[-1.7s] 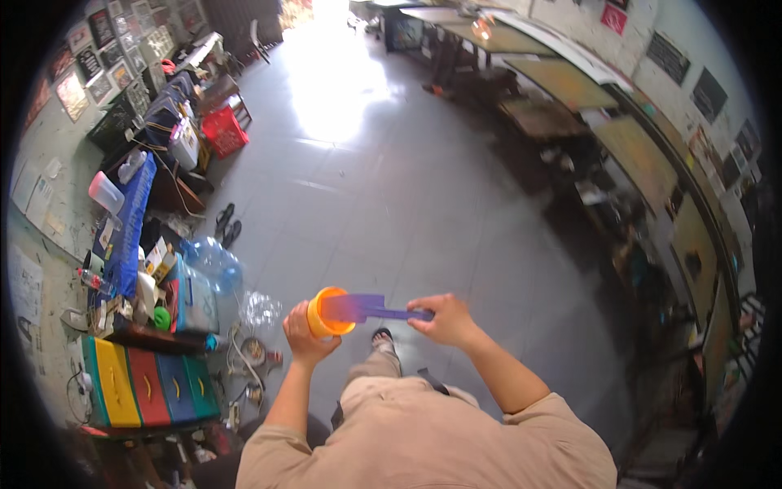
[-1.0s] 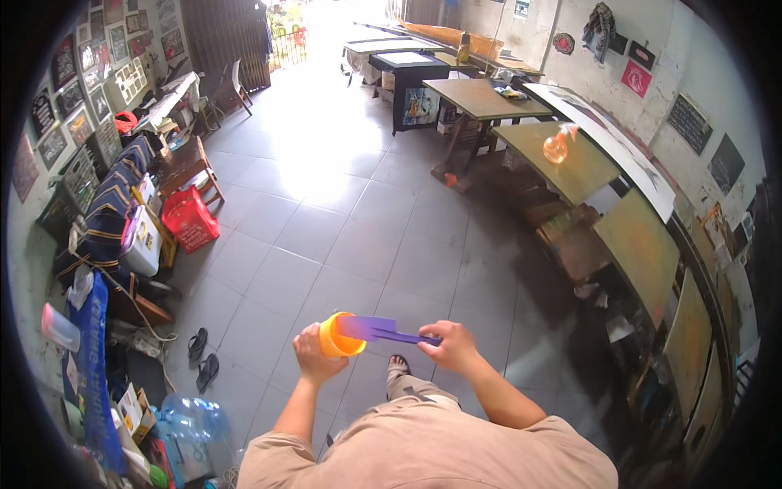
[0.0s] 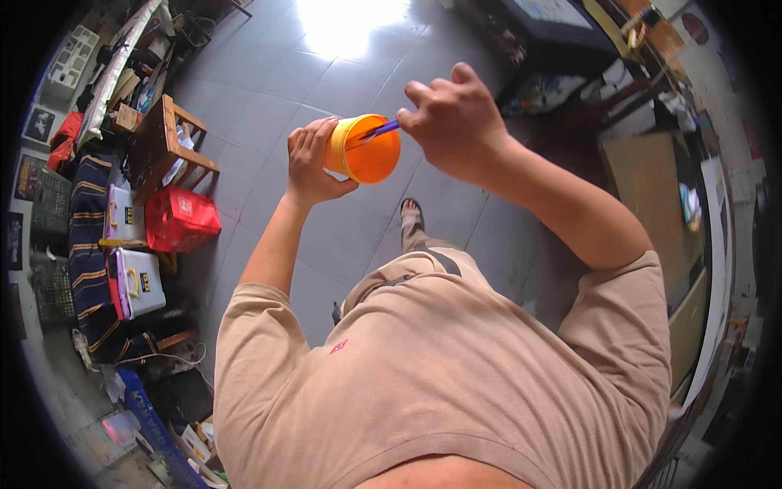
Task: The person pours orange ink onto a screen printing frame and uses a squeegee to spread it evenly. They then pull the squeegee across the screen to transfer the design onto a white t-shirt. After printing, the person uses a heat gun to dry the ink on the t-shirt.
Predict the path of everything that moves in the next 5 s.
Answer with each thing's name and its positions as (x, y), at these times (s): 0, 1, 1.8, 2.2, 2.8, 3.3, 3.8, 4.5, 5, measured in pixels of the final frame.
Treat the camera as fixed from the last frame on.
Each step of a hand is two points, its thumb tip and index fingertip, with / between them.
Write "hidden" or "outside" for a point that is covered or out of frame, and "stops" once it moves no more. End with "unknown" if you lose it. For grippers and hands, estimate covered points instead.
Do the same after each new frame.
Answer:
orange plastic cup: (363, 149) outside outside outside outside outside outside outside outside
purple plastic spatula: (385, 128) outside outside outside outside outside outside outside outside
left hand: (355, 171)/(338, 121) outside outside outside outside outside outside outside outside
right hand: (426, 124)/(413, 122) outside outside outside outside outside outside outside outside

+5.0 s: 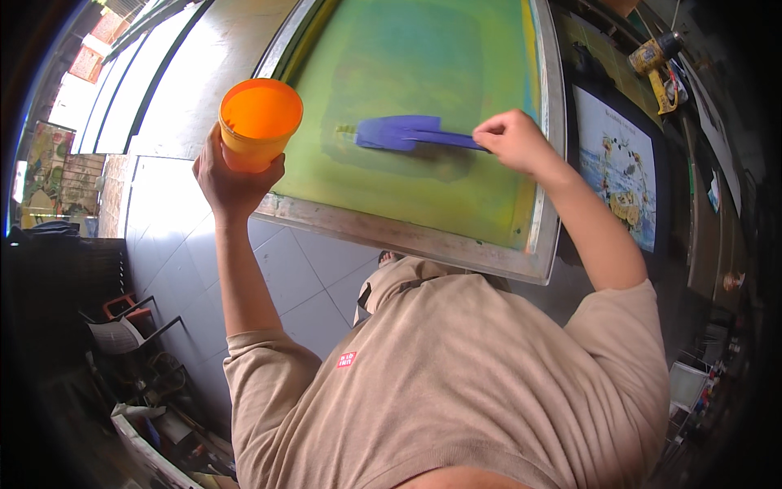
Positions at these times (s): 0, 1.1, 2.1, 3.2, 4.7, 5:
orange plastic cup: (259, 122) (263, 111) (338, 124) (234, 158) (220, 155) (230, 139)
purple plastic spatula: (428, 136) (510, 169) (408, 120) (400, 129) (503, 147) (520, 161)
left hand: (274, 154)/(229, 118) (280, 145)/(240, 108) (336, 160)/(305, 106) (264, 181)/(214, 160) (253, 176)/(207, 155) (262, 163)/(214, 141)
right hand: (477, 137)/(477, 137) (563, 180)/(562, 178) (465, 112)/(464, 115) (448, 123)/(449, 123) (548, 161)/(546, 158) (568, 167)/(566, 164)

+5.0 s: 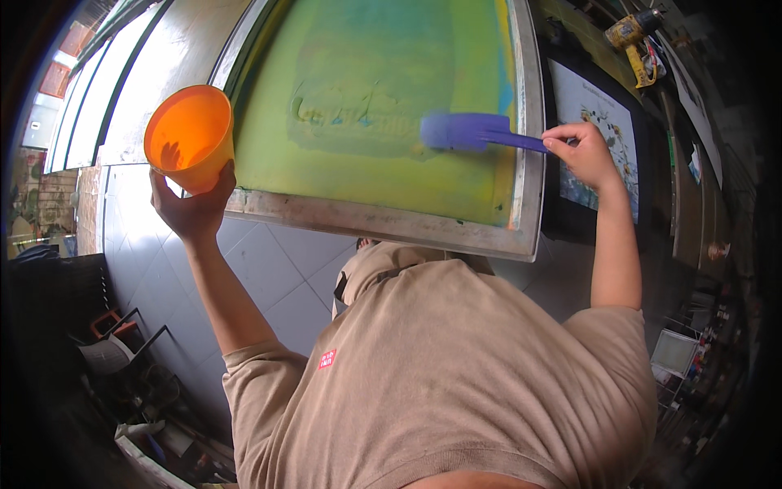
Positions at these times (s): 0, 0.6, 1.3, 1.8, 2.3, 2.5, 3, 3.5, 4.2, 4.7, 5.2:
orange plastic cup: (191, 137) (326, 101) (288, 111) (272, 104) (487, 117) (618, 221) (657, 297) (661, 350) (672, 369) (679, 375) (685, 373)
purple plastic spatula: (496, 136) (398, 83) (481, 100) (487, 129) (596, 156) (677, 254) (671, 304) (662, 361) (671, 377) (678, 381) (684, 377)
left hand: (225, 159)/(174, 142) (324, 145)/(285, 80) (293, 150)/(250, 100) (284, 143)/(238, 95) (461, 160)/(462, 82) (596, 252)/(624, 196) (648, 311)/(661, 293) (655, 354)/(664, 345) (668, 373)/(674, 367) (677, 378)/(681, 373) (682, 376)/(686, 371)
right hand: (547, 141)/(544, 137) (489, 72)/(479, 64) (538, 111)/(532, 110) (538, 136)/(537, 132) (661, 187)/(663, 174) (701, 265)/(715, 242) (654, 347)/(651, 347) (528, 416)/(524, 413) (619, 404)/(617, 404) (604, 411)/(601, 411) (644, 400)/(643, 401)

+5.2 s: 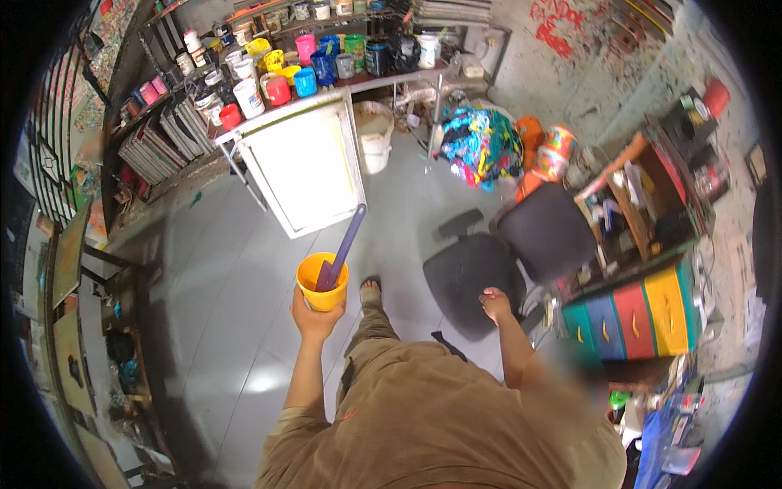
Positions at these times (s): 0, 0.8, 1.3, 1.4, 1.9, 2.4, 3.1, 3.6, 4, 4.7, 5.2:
orange plastic cup: (323, 281) (359, 71) (363, 74) (362, 71) hidden hidden hidden hidden hidden hidden hidden
purple plastic spatula: (342, 252) (363, 60) (364, 62) (364, 64) hidden hidden hidden hidden hidden hidden hidden
metal-handled squeegee with orange blade: hidden hidden hidden hidden (633, 17) (633, 17) (638, 14) (546, 107) (532, 228) (491, 436) outside
left hand: (344, 297)/(314, 276) (373, 74)/(354, 71) (378, 79)/(355, 73) (376, 80)/(349, 73) (381, 29)/(361, 21) (442, 4)/outside (523, 50)/(522, 44) (545, 100)/(549, 108) (521, 212)/(528, 219) (490, 426)/(497, 430) outside
right hand: (480, 303)/(482, 300) (517, 224)/(519, 226) (505, 160)/(510, 163) (495, 165)/(499, 169) (536, 98)/(541, 104) (638, 42)/(648, 47) (649, 28)/(652, 28) (550, 112)/(545, 120) (456, 246)/(453, 248) (344, 469)/(344, 466) outside

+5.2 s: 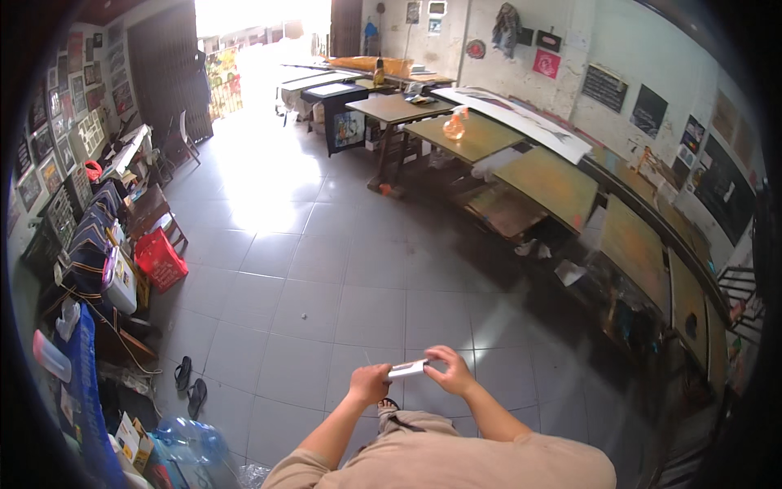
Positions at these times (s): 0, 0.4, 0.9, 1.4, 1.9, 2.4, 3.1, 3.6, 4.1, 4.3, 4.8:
metal-handled squeegee with orange blade: (406, 369) (314, 275) (296, 170) (259, 121) (269, 100) (289, 81) (301, 85) (295, 87) (325, 73) stops
left hand: (386, 380)/(387, 370) (308, 279)/(309, 274) (292, 169)/(295, 164) (250, 124)/(243, 116) (264, 101)/(263, 95) (284, 80)/(285, 77) (294, 80)/(297, 81) (291, 82)/(293, 82) (317, 71)/(320, 70) stops
right hand: (427, 369)/(426, 354) (322, 272)/(315, 266) (304, 171)/(301, 163) (267, 122)/(265, 117) (273, 101)/(273, 97) (290, 79)/(290, 75) (297, 81)/(300, 79) (294, 83)/(297, 82) (322, 71)/(324, 70) stops

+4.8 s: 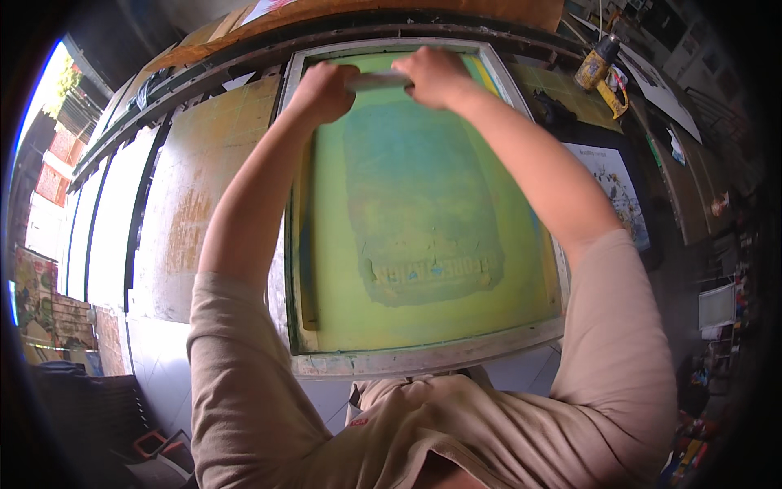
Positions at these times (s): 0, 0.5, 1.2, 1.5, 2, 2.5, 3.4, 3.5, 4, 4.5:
metal-handled squeegee with orange blade: (379, 82) (378, 103) (380, 125) (379, 156) (396, 245) (405, 295) (405, 259) (406, 250) (384, 131) (373, 81)
left hand: (344, 89)/(354, 74) (348, 111)/(358, 101) (351, 134)/(360, 120) (352, 167)/(358, 148) (359, 265)/(368, 239) (370, 317)/(381, 291) (366, 272)/(368, 254) (362, 265)/(368, 248) (347, 148)/(357, 129) (343, 97)/(353, 86)
right hand: (412, 86)/(404, 73) (409, 107)/(397, 96) (411, 128)/(400, 117) (416, 157)/(405, 151) (435, 249)/(424, 236) (439, 302)/(434, 286) (450, 261)/(443, 248) (449, 255)/(442, 243) (424, 140)/(411, 126) (403, 91)/(394, 83)

